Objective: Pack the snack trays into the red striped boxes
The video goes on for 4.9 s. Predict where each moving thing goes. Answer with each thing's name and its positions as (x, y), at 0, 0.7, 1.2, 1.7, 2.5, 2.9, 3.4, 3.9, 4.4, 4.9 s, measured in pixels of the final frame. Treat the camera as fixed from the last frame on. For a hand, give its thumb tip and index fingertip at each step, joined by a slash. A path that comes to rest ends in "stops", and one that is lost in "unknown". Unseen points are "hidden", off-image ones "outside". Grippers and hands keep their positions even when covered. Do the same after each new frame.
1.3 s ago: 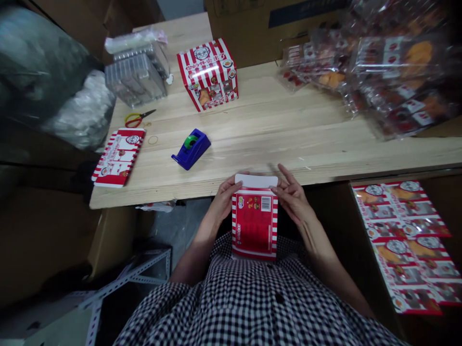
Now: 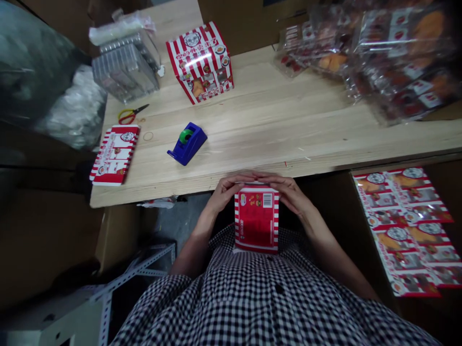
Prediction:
red striped snack box: (257, 218) (259, 220) (260, 226) (268, 210) (269, 218) (268, 213) (267, 213) (248, 207) (255, 207) (255, 196)
left hand: (245, 184)/(252, 183) (249, 186)/(254, 182) (248, 203)/(257, 192) (245, 210)/(266, 201) (243, 218)/(263, 212) (246, 214)/(264, 208) (247, 211)/(260, 201) (213, 171)/(215, 154) (174, 148)/(170, 154) (170, 162)/(169, 166)
right hand: (270, 184)/(262, 182) (268, 187)/(263, 182) (277, 200)/(268, 191) (286, 196)/(277, 186) (287, 208)/(274, 197) (283, 209)/(274, 199) (280, 206)/(275, 190) (259, 182)/(255, 175) (266, 187)/(263, 180) (275, 176)/(276, 167)

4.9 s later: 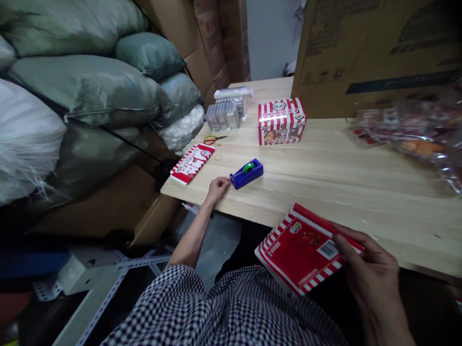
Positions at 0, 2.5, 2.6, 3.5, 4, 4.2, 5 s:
red striped snack box: (307, 250) (292, 199) (290, 199) (273, 211) (285, 202) (284, 208) (295, 224)
clear wrapped snack tray: hidden outside outside (313, 213) (220, 195) (221, 198) (236, 209)
left hand: (232, 183)/(229, 185) (290, 190)/(293, 183) (285, 191)/(288, 186) (288, 208)/(291, 204) (213, 199)/(210, 188) (216, 199)/(215, 189) (232, 205)/(227, 195)
right hand: (337, 240)/(339, 230) outside outside (318, 195)/(308, 189) (285, 221)/(274, 184) (286, 225)/(273, 190) (287, 242)/(280, 208)

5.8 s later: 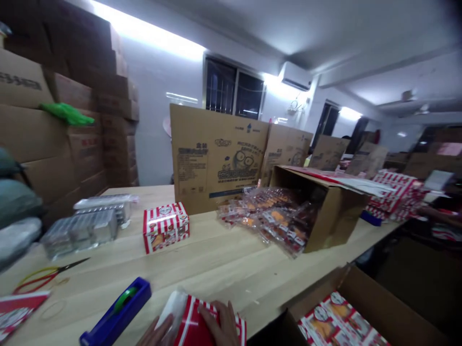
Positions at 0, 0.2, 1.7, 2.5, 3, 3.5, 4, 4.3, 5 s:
red striped snack box: (206, 325) (217, 341) outside outside outside outside outside outside outside
right hand: outside/(200, 308) outside/(218, 308) outside outside outside outside outside outside outside

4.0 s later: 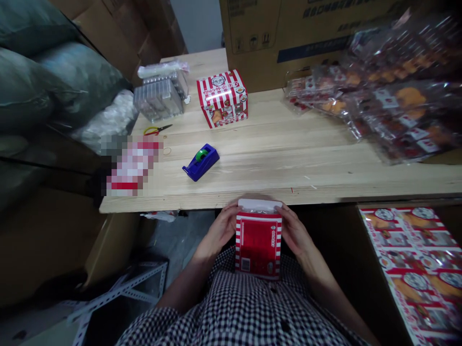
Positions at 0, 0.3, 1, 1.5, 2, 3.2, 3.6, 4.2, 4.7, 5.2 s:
red striped snack box: (258, 243) (258, 246) (258, 247) (259, 247) (258, 249) (266, 233) (276, 216) (271, 197) (267, 180) (269, 174)
left hand: (243, 209)/(245, 203) (244, 214)/(251, 209) (246, 215)/(253, 211) (254, 213)/(259, 209) (251, 214)/(257, 211) (198, 171)/(193, 161) (192, 165)/(191, 168) (184, 175)/(187, 176) (204, 177)/(208, 176) (268, 171)/(254, 149)
right hand: (276, 209)/(274, 204) (274, 213)/(272, 209) (278, 212)/(269, 215) (271, 214)/(264, 210) (270, 214)/(261, 210) (281, 212)/(276, 205) (303, 201)/(300, 190) unknown

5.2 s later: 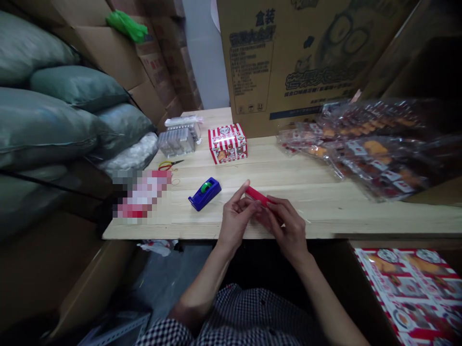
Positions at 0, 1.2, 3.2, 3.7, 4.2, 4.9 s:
red striped snack box: (144, 193) (144, 193) (144, 193) (142, 195) (196, 188) (271, 234)
left hand: (259, 203)/(249, 185) (258, 213)/(258, 201) unknown

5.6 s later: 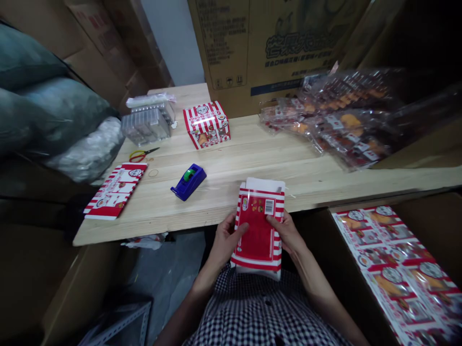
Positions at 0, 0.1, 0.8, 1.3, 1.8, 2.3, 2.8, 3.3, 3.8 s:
red striped snack box: (259, 228) (254, 232) (248, 243) (248, 249) (243, 242) (240, 246) (244, 247) (246, 246) (247, 247)
left hand: (246, 223)/(246, 210) (237, 215)/(237, 202) (229, 212)/(232, 211) (228, 213)/(233, 214) (227, 207)/(228, 207) (225, 214)/(223, 213) (229, 211)/(225, 210) (234, 212)/(236, 207) (235, 211)/(237, 205)
right hand: (266, 217)/(266, 207) (261, 222)/(260, 212) (259, 227)/(255, 212) (263, 216)/(256, 209) (255, 210)/(252, 205) (252, 214)/(251, 211) (255, 210)/(253, 202) (258, 211)/(257, 208) (254, 210)/(249, 202)

